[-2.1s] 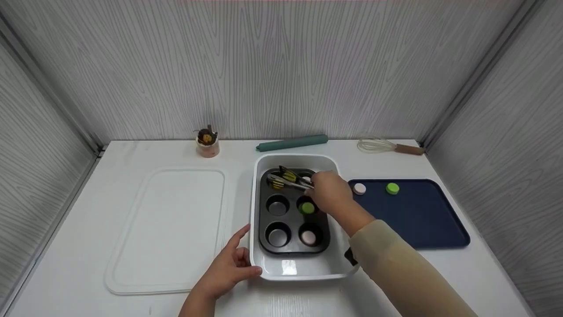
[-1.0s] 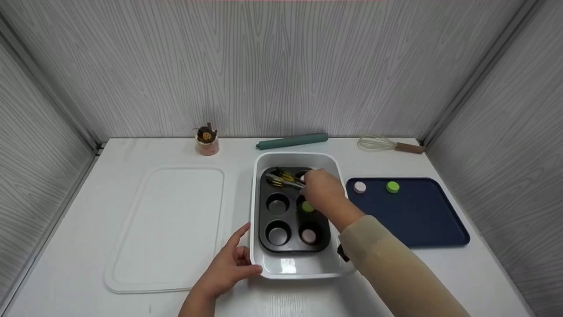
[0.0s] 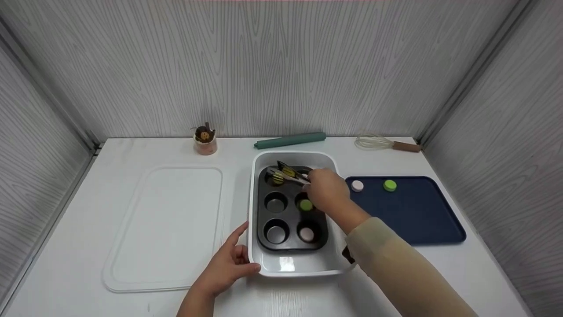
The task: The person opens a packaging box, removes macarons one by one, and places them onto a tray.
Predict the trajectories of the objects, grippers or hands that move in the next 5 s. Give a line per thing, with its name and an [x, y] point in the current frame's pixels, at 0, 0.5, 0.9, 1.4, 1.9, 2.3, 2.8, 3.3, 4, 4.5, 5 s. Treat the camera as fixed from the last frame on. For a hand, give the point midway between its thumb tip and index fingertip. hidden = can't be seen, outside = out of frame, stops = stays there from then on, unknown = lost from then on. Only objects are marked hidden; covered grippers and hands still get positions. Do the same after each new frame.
metal tongs: [293, 175] [303, 172] [322, 167] [366, 164] [405, 164] [428, 171] [435, 176] [437, 185] [436, 187] [436, 186] [428, 186]
yellow macaron: [278, 178] [286, 173] [304, 166] [348, 159] [388, 159] [411, 166] [418, 172] [420, 182] stops
right hand: [303, 183] [314, 180] [333, 175] [375, 175] [415, 172] [438, 181] [445, 186] [447, 195] [446, 198] [446, 197] [438, 196]

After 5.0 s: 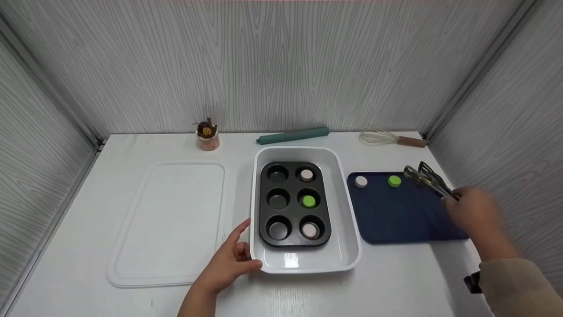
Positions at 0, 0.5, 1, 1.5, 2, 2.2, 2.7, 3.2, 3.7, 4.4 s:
metal tongs: [434, 182] [414, 182] [374, 193] [355, 211] [344, 226] [341, 229] [337, 231] [336, 231] [343, 222] [384, 207]
pink macaron: [309, 230] [309, 230] [309, 230] [309, 230] [309, 230] [309, 230] [309, 230] [310, 228] [316, 218] [355, 198]
right hand: [444, 192] [425, 191] [388, 202] [368, 220] [358, 232] [355, 234] [352, 235] [351, 237] [359, 232] [400, 219]

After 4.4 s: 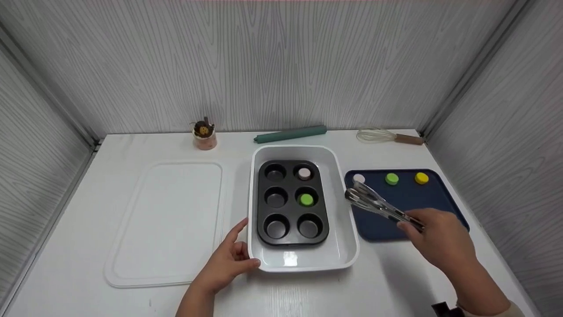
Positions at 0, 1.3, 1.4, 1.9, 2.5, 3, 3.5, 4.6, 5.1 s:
metal tongs: [382, 205] [400, 233] [400, 233] [399, 235] [401, 223] [368, 203] [336, 197] [324, 201] [324, 201]
pink macaron: [353, 196] [371, 224] stops
right hand: [397, 217] [414, 243] [414, 243] [413, 244] [414, 234] [380, 212] [350, 207] [337, 212] [337, 211]

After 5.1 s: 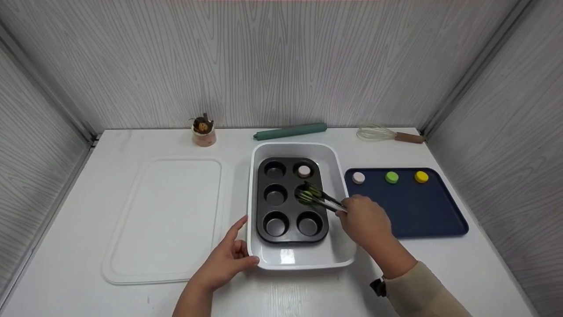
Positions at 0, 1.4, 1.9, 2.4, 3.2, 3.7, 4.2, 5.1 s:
metal tongs: [324, 199] [342, 191] [376, 190] [403, 199] [430, 225] [429, 233] [432, 232] [394, 192]
green macaron: [306, 196] [319, 186] [351, 182] [378, 188] [407, 213] [405, 222] stops
right hand: [337, 209] [357, 202] [389, 202] [415, 212] [443, 238] [441, 247] [443, 246] [406, 206]

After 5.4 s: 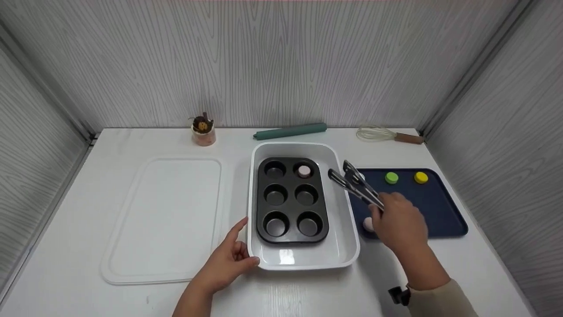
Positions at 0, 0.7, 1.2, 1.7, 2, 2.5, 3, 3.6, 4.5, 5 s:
metal tongs: [358, 186] [321, 177] [317, 175] [316, 173] [315, 172] [316, 172] [316, 173] [320, 170] [385, 179] [431, 187]
pink macaron: [304, 171] [304, 171] [304, 171] [304, 171] [304, 171] [304, 171] [302, 171] [303, 167] [363, 168] [406, 174]
right hand: [372, 198] [331, 190] [328, 188] [328, 185] [327, 183] [329, 181] [328, 182] [332, 180] [396, 189] [442, 199]

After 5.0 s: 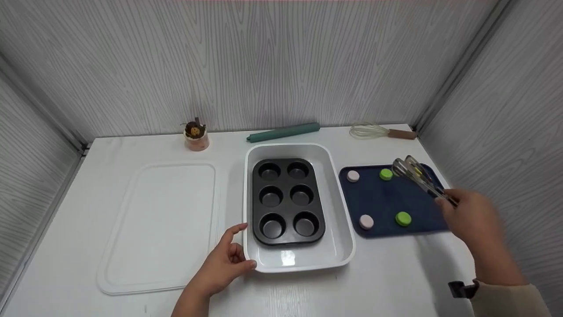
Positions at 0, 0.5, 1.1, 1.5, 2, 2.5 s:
metal tongs: [424, 180] [450, 197] [461, 220] [461, 227] [462, 228] [451, 222]
pink macaron: [399, 169] [427, 186] [436, 208] [437, 214] stops
right hand: [436, 192] [465, 211] [473, 231] [474, 236] [477, 237] [461, 231]

